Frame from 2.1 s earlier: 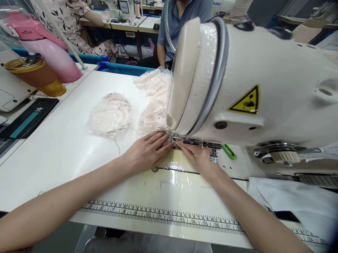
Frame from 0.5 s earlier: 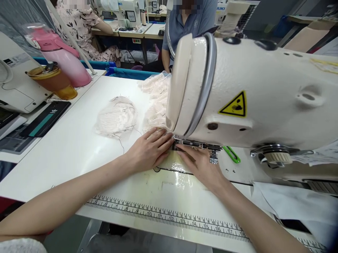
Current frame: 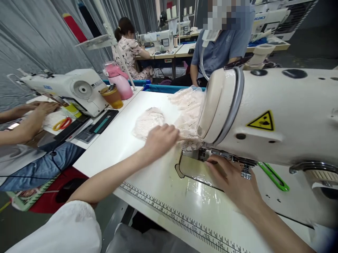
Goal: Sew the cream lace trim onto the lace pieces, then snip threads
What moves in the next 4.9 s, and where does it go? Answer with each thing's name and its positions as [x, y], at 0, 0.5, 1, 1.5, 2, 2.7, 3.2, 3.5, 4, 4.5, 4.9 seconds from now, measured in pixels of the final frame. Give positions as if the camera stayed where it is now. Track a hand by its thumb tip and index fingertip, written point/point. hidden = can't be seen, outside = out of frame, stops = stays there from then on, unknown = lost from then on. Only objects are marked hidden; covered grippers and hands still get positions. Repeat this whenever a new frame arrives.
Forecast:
cream lace piece: [148, 121] [154, 121] [114, 104] [190, 199] [190, 199] [194, 207] [195, 183] [195, 179] [196, 179] [196, 178] [196, 166]
stack of cream lace pieces: [147, 124] [147, 124] [147, 124] [154, 125] [149, 132] [143, 133] stops
left hand: [177, 138]/[175, 136] [152, 131]/[153, 134] [104, 90]/[107, 91] [162, 129]/[165, 130] [152, 140]/[153, 133] [202, 193]/[211, 189] [202, 178]/[205, 164] [202, 173]/[205, 160] [202, 173]/[205, 160] [202, 171]/[205, 158] [201, 189]/[198, 185]
right hand: [210, 165]/[210, 162] [210, 164]/[209, 161] [213, 165]/[207, 162] [215, 165]/[207, 159] [215, 165]/[207, 157] [219, 160]/[209, 158] [220, 166]/[206, 160] [215, 164]/[205, 157] [211, 165]/[205, 155] [220, 166]/[207, 157] [223, 174]/[209, 175]

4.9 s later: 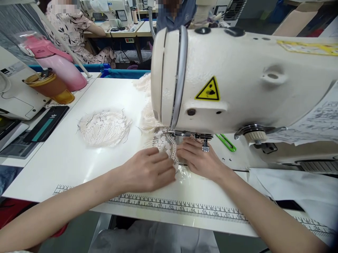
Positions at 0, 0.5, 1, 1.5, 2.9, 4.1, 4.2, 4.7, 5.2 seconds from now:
cream lace piece: [166, 151] [165, 147] [169, 151] [167, 148] [164, 145] [164, 142] [164, 142] [160, 137] [159, 136]
left hand: [172, 172]/[170, 168] [157, 159]/[158, 156] [166, 155]/[166, 161] [166, 159]/[168, 158] [160, 156]/[166, 153] [161, 154]/[171, 143] [162, 154]/[171, 143] [167, 154]/[173, 143] [168, 152]/[172, 147]
right hand: [190, 152]/[179, 156] [182, 160]/[177, 156] [180, 157]/[176, 154] [177, 160]/[173, 158] [174, 157]/[168, 158] [177, 152]/[171, 151] [178, 151]/[172, 150] [181, 146]/[174, 145] [179, 147]/[173, 145]

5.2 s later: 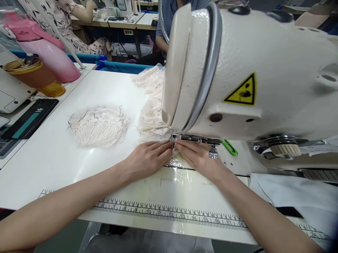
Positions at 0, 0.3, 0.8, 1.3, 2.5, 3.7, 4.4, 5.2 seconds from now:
cream lace piece: [160, 137] [159, 136] [158, 135] [158, 135] [158, 134] [157, 131] stops
left hand: [169, 155]/[173, 150] [165, 152]/[167, 151] [171, 157]/[170, 148] [162, 153]/[163, 155] [159, 151]/[169, 145] [168, 156]/[174, 145] [161, 153]/[169, 146] [164, 153]/[173, 146]
right hand: [181, 150]/[173, 148] [177, 153]/[169, 153] [173, 150]/[172, 151] [171, 155]/[170, 148] [177, 153]/[169, 155] [186, 148]/[177, 147] [179, 151]/[170, 150] [175, 152]/[172, 147]

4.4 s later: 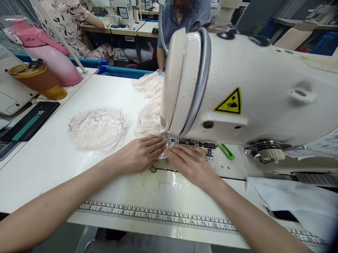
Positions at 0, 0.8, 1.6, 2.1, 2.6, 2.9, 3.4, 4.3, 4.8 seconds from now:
cream lace piece: [155, 135] [154, 133] [154, 132] [153, 130] [152, 129] stops
left hand: [159, 156]/[167, 150] [162, 157]/[171, 149] [162, 157]/[171, 148] [163, 156]/[170, 147] [165, 156]/[170, 146] [165, 157]/[171, 146] [165, 156]/[171, 147] [166, 157]/[170, 146] [165, 154]/[167, 144]
right hand: [177, 155]/[168, 153] [173, 155]/[171, 151] [180, 155]/[170, 157] [179, 154]/[170, 155] [179, 153]/[170, 153] [179, 154]/[169, 150] [181, 150]/[174, 142] [175, 156]/[172, 148] [173, 156]/[171, 144]

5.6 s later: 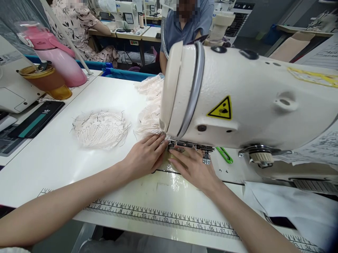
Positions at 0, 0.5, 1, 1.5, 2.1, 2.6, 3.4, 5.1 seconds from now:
cream lace piece: [101, 129] [101, 129] [100, 129] [136, 148] [161, 186] [160, 167] [160, 166] [162, 149]
left hand: [164, 154]/[167, 145] [165, 155]/[167, 143] [110, 131]/[110, 133] [119, 145]/[127, 149] [167, 173]/[172, 160] [164, 161]/[172, 147] [163, 160]/[171, 146] [161, 160]/[173, 150]
right hand: [172, 160]/[171, 151] [176, 154]/[178, 153] [181, 156]/[174, 152] [179, 151]/[177, 148] [184, 157]/[175, 159] [182, 157]/[172, 151] [180, 155]/[172, 151] [176, 160]/[170, 162]

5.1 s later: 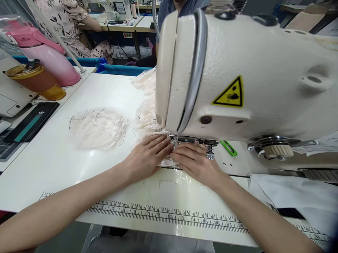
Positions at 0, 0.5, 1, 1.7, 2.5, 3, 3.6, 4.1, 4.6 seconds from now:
cream lace piece: [163, 145] [162, 145] [161, 144] [157, 139] [156, 134] [154, 131] stops
left hand: [162, 157]/[174, 146] [161, 157]/[174, 146] [167, 158]/[174, 146] [161, 155]/[172, 148] [158, 152]/[168, 144] [164, 156]/[168, 143] [165, 158]/[170, 144] [166, 156]/[172, 146] [164, 151]/[165, 150]
right hand: [178, 157]/[171, 158] [177, 157]/[171, 158] [182, 151]/[178, 153] unknown

